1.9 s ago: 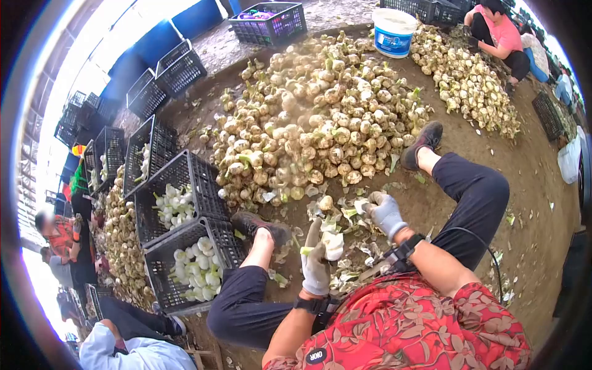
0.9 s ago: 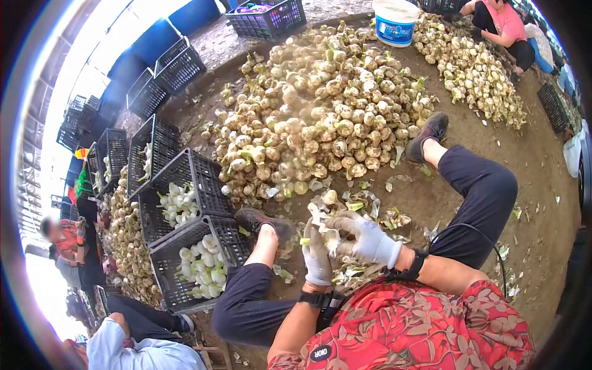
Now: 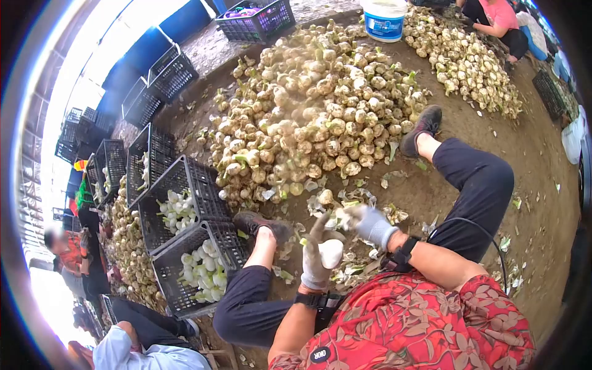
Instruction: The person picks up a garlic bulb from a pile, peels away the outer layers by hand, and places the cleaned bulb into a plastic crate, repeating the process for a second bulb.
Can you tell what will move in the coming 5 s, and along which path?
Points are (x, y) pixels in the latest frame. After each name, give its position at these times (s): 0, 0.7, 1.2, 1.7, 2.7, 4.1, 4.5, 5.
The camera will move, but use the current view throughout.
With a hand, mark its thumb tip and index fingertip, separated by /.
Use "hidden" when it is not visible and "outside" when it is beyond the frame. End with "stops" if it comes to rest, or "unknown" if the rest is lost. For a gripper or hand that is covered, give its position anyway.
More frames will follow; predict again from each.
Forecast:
garlic bulb: (325, 197) (325, 197) (327, 211) (331, 230) (326, 227) (324, 220) (299, 240) (292, 240)
left hand: (309, 238)/(326, 215) (216, 228)/(201, 221) (327, 209)/(325, 192) (358, 231)/(334, 210) (308, 217)/(347, 213) (309, 232)/(306, 218) (281, 228)/(291, 219) (272, 228)/(289, 221)
right hand: (342, 221)/(340, 214) (370, 202)/(365, 197) (366, 193)/(362, 192) (338, 227)/(337, 205) (354, 218)/(345, 216) (324, 239)/(320, 212) (330, 219)/(329, 217) (336, 262)/(329, 258)

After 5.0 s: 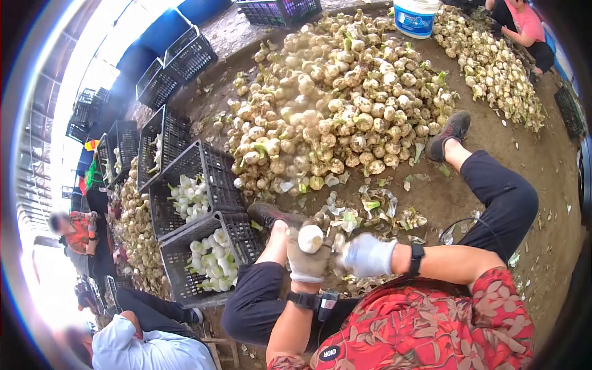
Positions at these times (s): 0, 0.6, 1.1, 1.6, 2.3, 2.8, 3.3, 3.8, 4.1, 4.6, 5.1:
garlic bulb: (310, 239) (211, 204) hidden hidden hidden hidden hidden hidden hidden hidden hidden
garlic bulb: hidden (377, 163) (361, 198) (360, 251) (367, 244) (357, 233) (360, 237) (356, 230) (359, 236) (368, 268) (358, 244)
left hand: (292, 227)/(310, 221) (197, 214)/(215, 200) (347, 202)/(344, 198) (378, 258)/(354, 231) (381, 247)/(362, 229) (350, 240)/(348, 218) (362, 239)/(350, 222) (331, 228)/(353, 218) (333, 227)/(361, 226) (361, 254)/(374, 250) (342, 225)/(365, 230)
right hand: (355, 268)/(348, 262) (381, 173)/(377, 165) (359, 202)/(365, 191) (371, 245)/(360, 232) (379, 227)/(374, 226) (380, 235)/(367, 226) (375, 225)/(370, 222) (372, 248)/(361, 246) (381, 247)/(370, 248) (371, 206)/(361, 203) (375, 258)/(364, 238)

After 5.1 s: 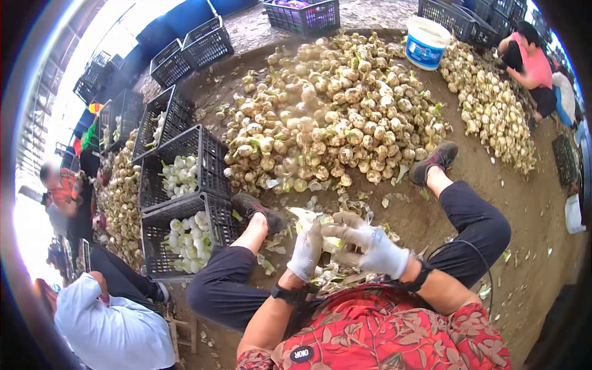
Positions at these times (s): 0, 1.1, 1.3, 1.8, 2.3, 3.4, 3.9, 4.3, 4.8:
garlic bulb: hidden (378, 149) (365, 163) (318, 209) (318, 229) (311, 231) (313, 237) (316, 234) (257, 218)
left hand: (314, 218)/(335, 228) (343, 234)/(341, 234) (340, 233)/(340, 232) (330, 220)/(310, 202) (331, 236)/(313, 213) (302, 223)/(319, 222) (300, 228)/(315, 216) (301, 227)/(310, 207) (247, 220)/(256, 206)
right hand: (339, 251)/(331, 231) (370, 149)/(380, 141) (346, 158)/(347, 144) (316, 201)/(322, 196) (320, 225)/(323, 215) (328, 232)/(320, 228) (323, 254)/(318, 252) (365, 200)/(360, 198) (362, 234)/(356, 219)

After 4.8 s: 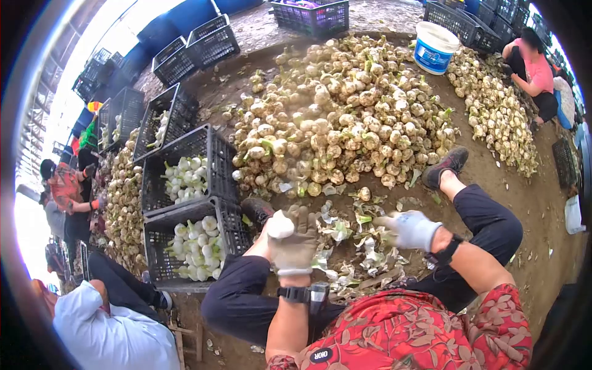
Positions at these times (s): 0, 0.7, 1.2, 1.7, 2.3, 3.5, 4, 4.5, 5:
garlic bulb: hidden (371, 137) (338, 218) (328, 230) (328, 226) (359, 245) (358, 256) (361, 259) (359, 250)
left hand: (269, 227)/(280, 212) (281, 213)/(296, 209) (357, 230)/(329, 202) (327, 241)/(327, 218) (308, 222)/(340, 218) (350, 241)/(357, 234) (348, 241)/(360, 241) (354, 241)/(363, 246) (346, 231)/(360, 240)
right hand: (388, 239)/(381, 224) (371, 145)/(370, 133) (347, 210)/(337, 206) (356, 231)/(340, 216) (345, 234)/(339, 230) (370, 247)/(362, 231) (375, 249)/(364, 239) (377, 241)/(371, 237) (373, 238)/(359, 216)

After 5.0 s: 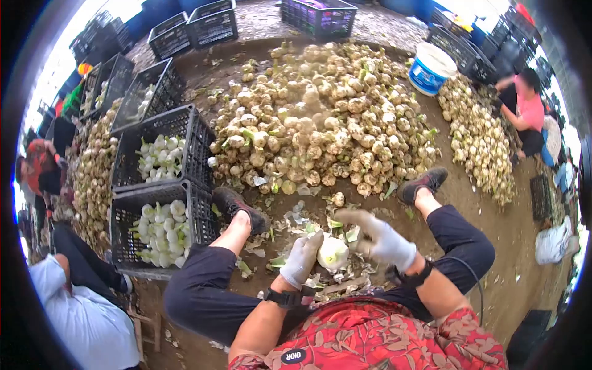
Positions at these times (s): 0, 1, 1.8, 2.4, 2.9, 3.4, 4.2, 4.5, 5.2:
garlic bulb: (339, 199) (339, 199) (339, 199) (294, 221) (343, 243) (356, 248) (365, 262) (381, 254) (341, 219)
left hand: (321, 233)/(334, 244) (337, 248)/(328, 242) (286, 232)/(280, 234) (289, 219)/(288, 216) (356, 249)/(346, 229) (371, 257)/(352, 224) (389, 278)/(362, 231) (394, 269)/(372, 230) (347, 223)/(340, 202)
right hand: (349, 243)/(337, 220) (317, 196)/(326, 185) (298, 221)/(301, 212) (299, 226)/(295, 212) (355, 240)/(348, 230) (374, 249)/(360, 235) (379, 254)/(364, 247) (396, 254)/(376, 231) (358, 218)/(352, 208)

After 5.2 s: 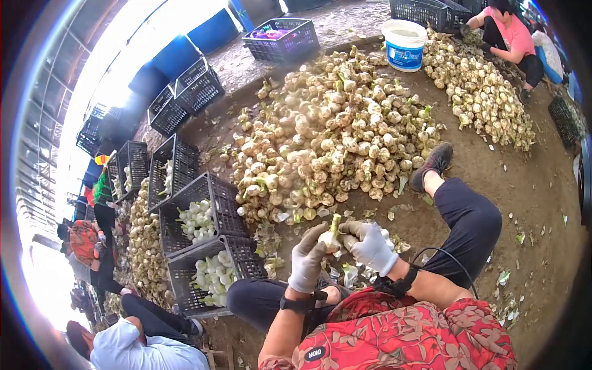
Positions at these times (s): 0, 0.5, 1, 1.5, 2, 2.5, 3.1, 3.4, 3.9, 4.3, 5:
garlic bulb: (329, 241) (325, 223) (320, 227) (319, 231) (329, 225) (328, 214) (211, 205) hidden hidden hidden hidden
garlic bulb: (376, 193) (376, 193) (376, 193) (376, 193) (376, 193) (376, 193) (376, 193) (375, 195) (363, 207) (362, 209) (313, 230)
left hand: (329, 246)/(327, 227) (321, 223)/(318, 214) (310, 210)/(327, 218) (307, 226)/(332, 222) (337, 236)/(339, 215) (328, 225)/(331, 215) (216, 211)/(227, 203) (259, 204)/(270, 201) (291, 212)/(293, 206) (300, 216)/(301, 211) (319, 236)/(315, 218)
right hand: (340, 239)/(336, 231) (342, 221)/(337, 220) (324, 237)/(322, 235) (343, 216)/(334, 218) (355, 187)/(346, 190) (397, 165)/(391, 160) (372, 201)/(386, 195) (372, 193)/(385, 194) (356, 215)/(362, 202) (357, 210)/(359, 205) (321, 230)/(319, 219)

